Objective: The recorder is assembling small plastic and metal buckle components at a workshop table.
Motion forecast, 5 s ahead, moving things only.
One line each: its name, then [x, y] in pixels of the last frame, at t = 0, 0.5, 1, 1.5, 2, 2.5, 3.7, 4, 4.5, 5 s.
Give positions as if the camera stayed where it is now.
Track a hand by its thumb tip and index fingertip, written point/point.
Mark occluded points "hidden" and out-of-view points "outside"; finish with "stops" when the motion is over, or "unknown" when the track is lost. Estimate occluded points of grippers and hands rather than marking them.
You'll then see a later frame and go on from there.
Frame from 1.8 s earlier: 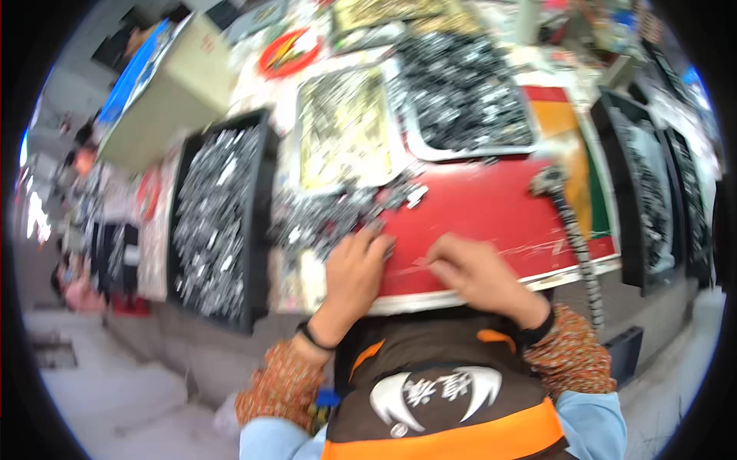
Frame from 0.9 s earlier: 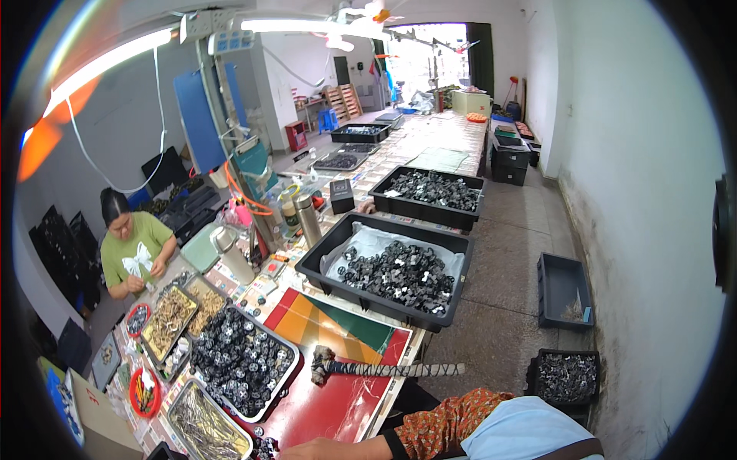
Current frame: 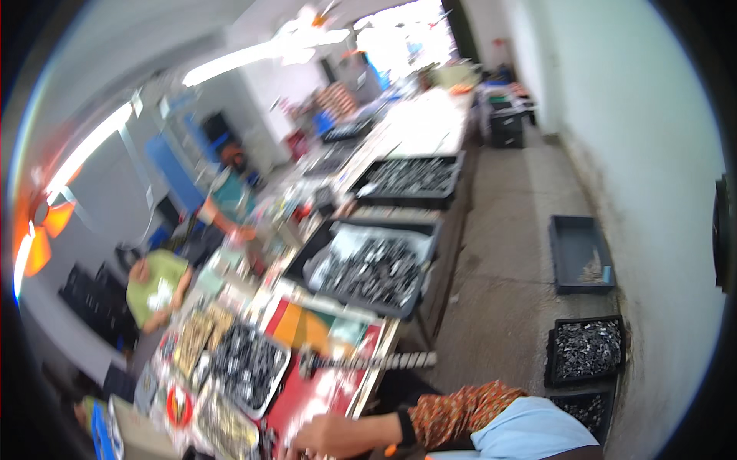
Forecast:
gray plastic chassis piece: hidden [302, 446] [300, 450] [303, 451] [301, 448] [301, 451] outside outside [280, 457] [297, 449]
thin metal axle pin: hidden [304, 443] [299, 446] [308, 451] [301, 448] [306, 452] outside outside outside hidden
small black and silver wheel: hidden [263, 416] [263, 416] [263, 416] [263, 416] [263, 416] [263, 416] [269, 414] [294, 441] [308, 436]
left hand: [291, 450]/[289, 438] [296, 450]/[299, 439] [295, 453]/[298, 443] [306, 454]/[297, 439] [299, 455]/[299, 444] [303, 457]/[291, 446] outside outside outside [304, 450]/[294, 449]
right hand: [309, 446]/[299, 440] [317, 440]/[310, 437] [310, 443]/[305, 440] [312, 447]/[311, 445] [311, 449]/[301, 443] [315, 449]/[317, 447] [276, 406]/[276, 403] [274, 408]/[270, 408] [299, 440]/[294, 434] [317, 434]/[305, 426]

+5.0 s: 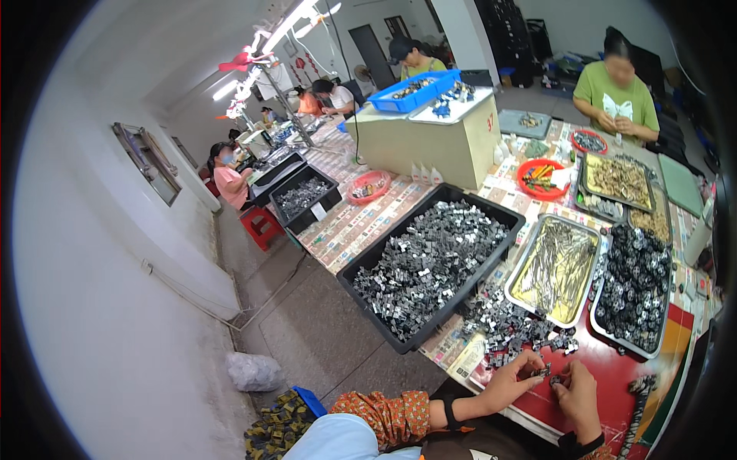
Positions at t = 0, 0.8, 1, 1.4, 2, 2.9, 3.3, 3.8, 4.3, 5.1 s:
gray plastic chassis piece: [541, 371] [548, 361] [551, 362] [551, 360] [549, 366] [549, 367] [549, 369] [556, 369] [562, 370] [562, 369]
small black and silver wheel: [621, 344] [621, 344] [621, 344] [621, 344] [621, 344] [621, 344] [621, 344] [621, 344] [623, 343] [597, 370]
left hand: [540, 381]/[541, 368] [545, 371]/[546, 361] [546, 369]/[546, 360] [546, 370]/[546, 358] [543, 373]/[545, 362] [543, 373]/[545, 363] [540, 375]/[544, 367] [549, 374]/[548, 368] [555, 377]/[554, 372] [556, 376]/[556, 370]
right hand: [555, 388]/[567, 375] [556, 389]/[563, 373] [557, 385]/[562, 372] [549, 384]/[558, 369] [548, 382]/[560, 369] [549, 380]/[558, 373] [549, 381]/[558, 373] [602, 362]/[606, 361] [619, 356]/[622, 351] [606, 364]/[609, 359]

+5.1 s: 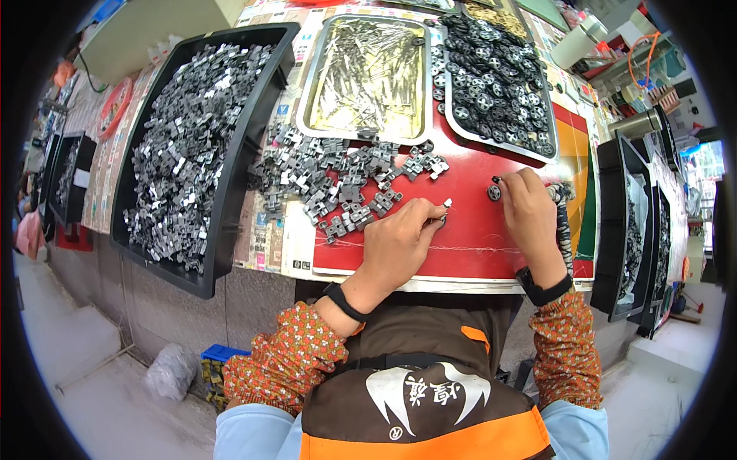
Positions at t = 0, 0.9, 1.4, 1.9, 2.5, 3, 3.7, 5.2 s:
gray plastic chassis piece: [444, 209] [450, 209] [454, 209] [454, 212] [450, 213] [446, 213] [444, 213] [461, 231]
small black and silver wheel: [496, 181] [458, 207] [458, 211] [458, 213] [453, 216] [447, 217] [446, 217] [470, 251]
cloth-wrapped hammer: [564, 236] [564, 236] [564, 236] [564, 236] [564, 233] [560, 241] [547, 246] [572, 251]
left hand: [440, 220]/[436, 213] [443, 219]/[437, 212] [441, 219]/[438, 212] [441, 220]/[439, 213] [443, 223]/[437, 216] [436, 223]/[431, 217] [436, 223]/[430, 217] [458, 244]/[450, 240]
right hand: [503, 187]/[505, 181] [466, 216]/[462, 206] [468, 217]/[463, 207] [468, 228]/[464, 209] [556, 216]/[567, 198] [554, 237]/[567, 208] [527, 246]/[550, 202] [511, 250]/[513, 229]

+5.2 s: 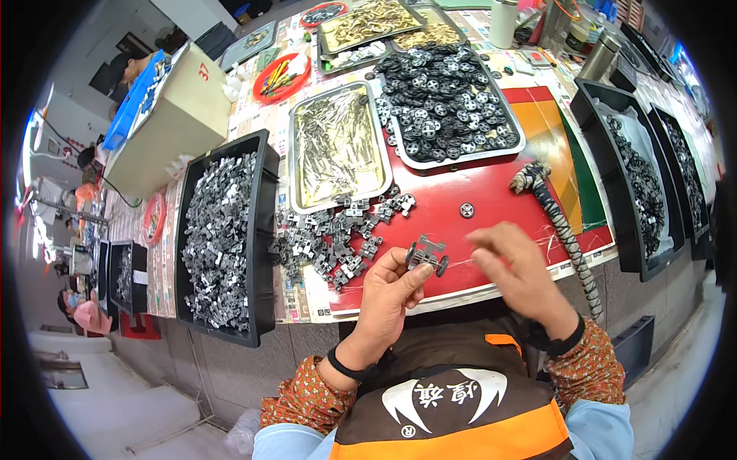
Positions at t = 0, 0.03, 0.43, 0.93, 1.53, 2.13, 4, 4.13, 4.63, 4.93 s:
gray plastic chassis piece: [428, 252] [431, 251] [438, 258] [439, 264] [651, 164] hidden hidden hidden hidden hidden
small black and silver wheel: [411, 255] [413, 254] [421, 262] [423, 266] hidden hidden hidden hidden hidden hidden
handful of black and silver wheels: hidden hidden hidden hidden hidden [473, 116] [472, 184] stops
left hand: [428, 263]/[423, 262] [429, 264]/[423, 263] [433, 271]/[425, 269] [438, 277]/[427, 270] [402, 268]/[400, 255] [394, 270]/[396, 262] [333, 222]/[335, 214] [336, 221]/[339, 212] [332, 248]/[335, 241] [349, 243]/[351, 237]
right hand: [487, 252]/[486, 232] [468, 266]/[467, 247] [444, 286]/[450, 262] [445, 290]/[456, 264] [652, 185]/[659, 169] [450, 144]/[448, 95] [462, 154]/[458, 148] [434, 155]/[431, 151] [370, 169]/[374, 166] [380, 171]/[381, 169]

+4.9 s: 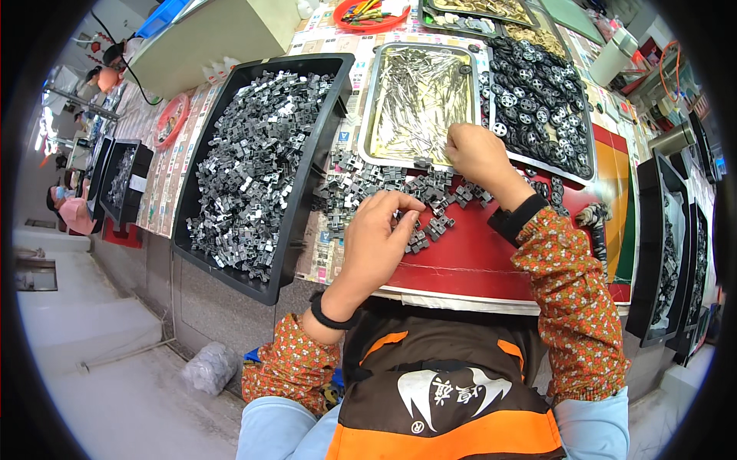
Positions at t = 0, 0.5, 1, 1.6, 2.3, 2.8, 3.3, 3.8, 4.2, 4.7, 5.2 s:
gray plastic chassis piece: hidden hidden [432, 215] [446, 241] [470, 269] [468, 252] [476, 258] [472, 260] [478, 271] [479, 277] [482, 290]
thin metal axle pin: hidden [447, 144] [465, 204] [470, 254] [478, 268] [478, 260] [477, 266] [476, 272] [479, 282] [480, 290] hidden
left hand: [413, 215]/[416, 208] [435, 235]/[436, 215] [429, 221]/[423, 207] [439, 242]/[441, 235] [462, 259]/[478, 244] [468, 253]/[463, 218] [471, 266]/[478, 242] [467, 267]/[466, 252] [471, 279]/[474, 261] [473, 286]/[475, 269] [477, 300]/[479, 281]
right hand: [455, 148]/[457, 146] [454, 150]/[457, 149] [481, 208]/[485, 204] [489, 265]/[490, 260] [486, 278]/[486, 279] [491, 284]/[494, 271] [481, 274]/[482, 273] [484, 278]/[480, 282] [487, 287]/[483, 290] [484, 298]/[487, 296] [487, 304]/[492, 307]

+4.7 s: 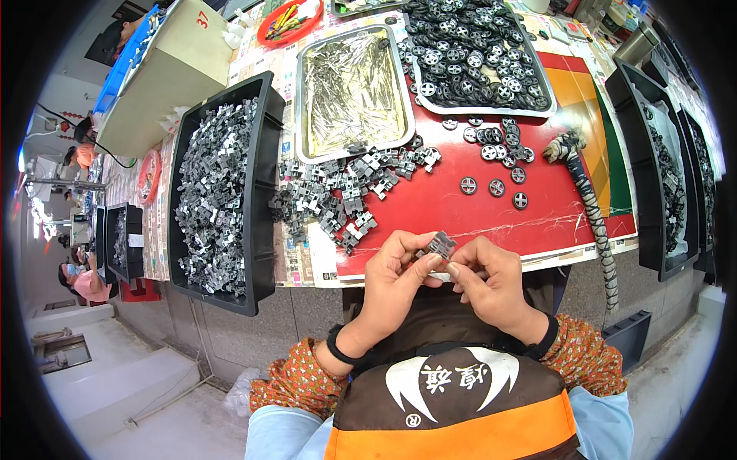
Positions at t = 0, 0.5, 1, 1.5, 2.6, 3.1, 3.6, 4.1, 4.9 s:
gray plastic chassis piece: [440, 246] [446, 259] [450, 261] [451, 270] [441, 259] [434, 246] [433, 246] [426, 246] [440, 260]
left hand: [434, 257]/[434, 239] [441, 270]/[440, 250] [443, 273]/[443, 255] [452, 282]/[455, 265] [446, 269]/[447, 259] [430, 254]/[448, 249] [428, 254]/[441, 249] [425, 255]/[431, 250] [444, 269]/[444, 257]
right hand: [450, 266]/[456, 264] [455, 272]/[463, 274] [465, 271]/[468, 276] [467, 273]/[463, 272] [457, 264]/[456, 274] [455, 262]/[458, 256] [452, 263]/[450, 252] [453, 256]/[451, 265] [463, 259]/[458, 267]

